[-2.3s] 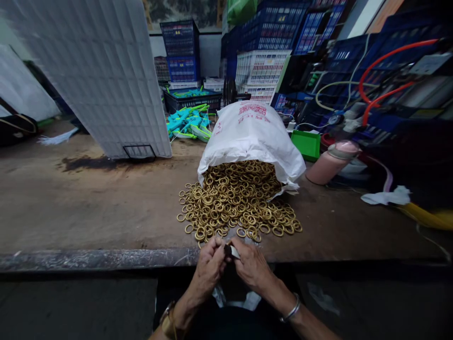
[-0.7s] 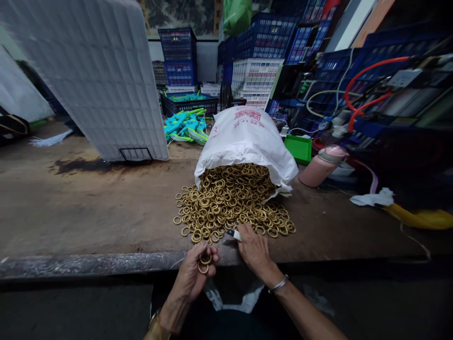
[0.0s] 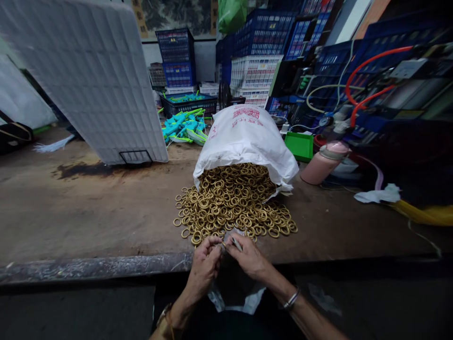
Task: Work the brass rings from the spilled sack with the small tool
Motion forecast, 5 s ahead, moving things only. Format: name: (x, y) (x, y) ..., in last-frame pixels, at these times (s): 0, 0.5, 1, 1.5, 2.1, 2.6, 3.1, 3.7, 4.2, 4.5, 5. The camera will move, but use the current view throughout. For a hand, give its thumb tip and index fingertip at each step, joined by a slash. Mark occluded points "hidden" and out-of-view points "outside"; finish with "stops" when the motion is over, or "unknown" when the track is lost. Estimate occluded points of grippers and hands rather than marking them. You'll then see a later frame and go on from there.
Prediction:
small white-handled trimming tool: (236, 245) (234, 244) (233, 243) (231, 244) (231, 241) (233, 244) (231, 247) (235, 245) (227, 255) (232, 246) (244, 226)
brass ring: (222, 246) (220, 246) (219, 247) (219, 247) (219, 248) (219, 248) (219, 250) (222, 251) (220, 254) (227, 263) hidden
left hand: (222, 244)/(221, 242) (223, 248)/(220, 256) (220, 249)/(221, 257) (218, 249)/(218, 262) (218, 247)/(219, 259) (215, 249)/(216, 260) (218, 252)/(218, 262) (220, 250)/(218, 258) (221, 252)/(218, 262) (223, 261)/(219, 272) (215, 251)/(217, 253)
right hand: (226, 244)/(229, 252) (223, 243)/(225, 252) (222, 242)/(226, 252) (219, 242)/(220, 251) (221, 241)/(223, 252) (223, 240)/(225, 253) (219, 244)/(223, 254) (227, 244)/(229, 253) (235, 262)/(223, 258) (241, 254)/(231, 249) (248, 227)/(247, 227)

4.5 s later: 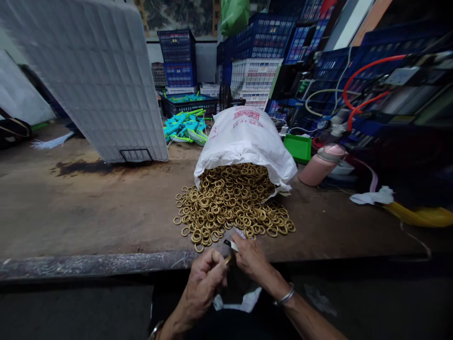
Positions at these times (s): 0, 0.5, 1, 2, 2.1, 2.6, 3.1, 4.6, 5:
small white-handled trimming tool: (231, 245) (244, 225) (249, 221) (240, 231) (239, 230) (240, 228) (230, 236) (210, 205) (224, 203)
small bunch of brass rings: hidden (210, 269) (211, 254) hidden hidden hidden hidden (190, 246) (198, 246)
left hand: (224, 257)/(220, 269) (216, 248)/(218, 251) (217, 234)/(217, 240) (228, 237)/(230, 245) (228, 235)/(227, 246) (225, 230)/(224, 238) (223, 229)/(220, 239) (194, 227)/(196, 235) (205, 231)/(206, 227)
right hand: (241, 253)/(231, 248) (247, 226)/(246, 227) (245, 219)/(245, 225) (226, 231)/(233, 239) (226, 230)/(234, 238) (229, 225)/(232, 236) (234, 240)/(228, 241) (211, 206)/(209, 207) (218, 203)/(218, 208)

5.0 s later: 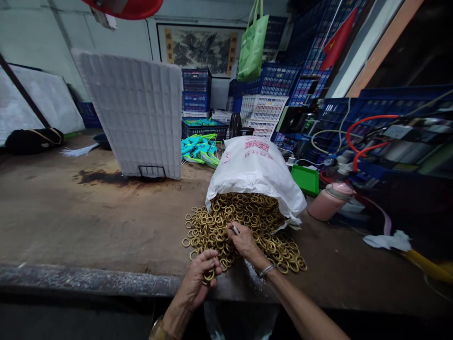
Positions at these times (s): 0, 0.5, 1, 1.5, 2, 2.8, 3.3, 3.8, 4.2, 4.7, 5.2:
small white-handled trimming tool: (235, 230) (242, 256) (243, 269) (242, 283) (241, 274) (221, 244) (248, 254) (250, 269) (254, 267) (254, 270) (244, 280)
small bunch of brass rings: (209, 274) hidden hidden hidden hidden (210, 306) hidden hidden hidden hidden hidden
brass ring: (229, 232) (228, 259) (230, 277) (234, 283) (247, 299) hidden hidden hidden hidden hidden hidden
brass ring: hidden hidden hidden hidden hidden hidden (238, 255) (236, 268) (241, 272) (242, 276) (237, 277)
left hand: (217, 258)/(217, 253) (226, 255)/(224, 260) (232, 277)/(230, 289) (234, 281)/(231, 291) (244, 296)/(241, 308) (216, 276)/(218, 283) (225, 257)/(223, 262) (237, 268)/(236, 277) (242, 273)/(244, 280) (241, 275)/(239, 287) (236, 272)/(234, 285)
right hand: (229, 229)/(228, 234) (229, 256)/(230, 263) (230, 268)/(233, 278) (238, 282)/(236, 289) (250, 284)/(240, 277) (229, 248)/(222, 244) (236, 251)/(238, 260) (238, 263)/(243, 274) (241, 263)/(245, 277) (243, 266)/(245, 276) (244, 283)/(240, 287)

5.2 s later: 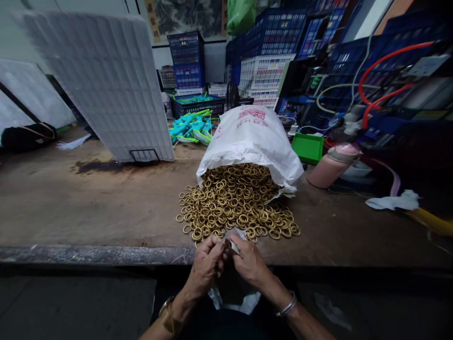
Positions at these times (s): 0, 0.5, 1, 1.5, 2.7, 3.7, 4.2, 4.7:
small white-handled trimming tool: (233, 246) (234, 241) (221, 215) (218, 213) (242, 220) (235, 233) (241, 225) (233, 227)
brass ring: (225, 245) (231, 254) hidden hidden hidden hidden hidden hidden
small bunch of brass rings: hidden hidden hidden hidden (230, 223) (227, 231) (223, 250) (211, 259)
left hand: (222, 240)/(221, 251) (229, 255)/(226, 267) (235, 273)/(233, 278) (236, 282)/(238, 287) (230, 224)/(235, 229) (230, 224)/(229, 234) (225, 242)/(227, 251) (215, 239)/(216, 251)
right hand: (233, 249)/(229, 253) (242, 249)/(232, 244) (225, 218)/(221, 214) (222, 215)/(220, 215) (232, 215)/(233, 224) (239, 237)/(232, 236) (246, 227)/(240, 225) (237, 229)/(232, 229)

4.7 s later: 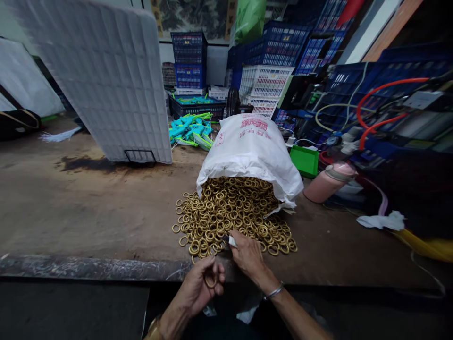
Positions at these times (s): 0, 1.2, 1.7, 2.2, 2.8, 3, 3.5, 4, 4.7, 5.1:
small white-handled trimming tool: (231, 241) (232, 248) (233, 248) (234, 246) (221, 255) (223, 246) (193, 247) (214, 235) (222, 242) (227, 244)
small bunch of brass rings: (210, 279) hidden hidden hidden hidden hidden (165, 282) (183, 269) hidden hidden
brass ring: hidden (221, 250) (221, 252) (221, 254) (211, 259) (209, 273) hidden hidden hidden hidden
left hand: (215, 255)/(215, 269) (224, 252)/(222, 258) (223, 251)/(221, 260) (221, 253)/(219, 262) (215, 257)/(212, 265) (205, 271)/(205, 278) (172, 260)/(175, 260) (190, 249)/(192, 253) (214, 247)/(213, 259) (220, 251)/(217, 265)
right hand: (235, 243)/(231, 242) (221, 244)/(225, 254) (221, 245)/(223, 252) (223, 242)/(224, 253) (230, 259)/(223, 254) (230, 253)/(222, 248) (203, 251)/(197, 243) (210, 236)/(208, 238) (213, 241)/(217, 247) (219, 242)/(221, 248)

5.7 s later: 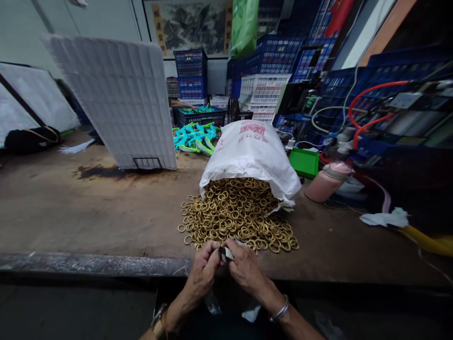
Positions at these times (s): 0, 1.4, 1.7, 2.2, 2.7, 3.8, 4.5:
small white-handled trimming tool: (227, 253) (221, 241) (225, 244) (225, 245) (223, 247) (230, 247) (228, 242)
brass ring: hidden (215, 245) (212, 252) (212, 254) (212, 252) hidden hidden
left hand: (223, 248)/(222, 259) (201, 253)/(203, 251) (208, 258)/(216, 251) (211, 257)/(215, 258) (212, 252)/(213, 262) (202, 254)/(206, 266) (206, 253)/(206, 258)
right hand: (235, 260)/(225, 256) (216, 243)/(218, 248) (214, 248)/(217, 252) (214, 246)/(219, 252) (213, 244)/(217, 255) (233, 248)/(227, 247) (222, 242)/(222, 246)

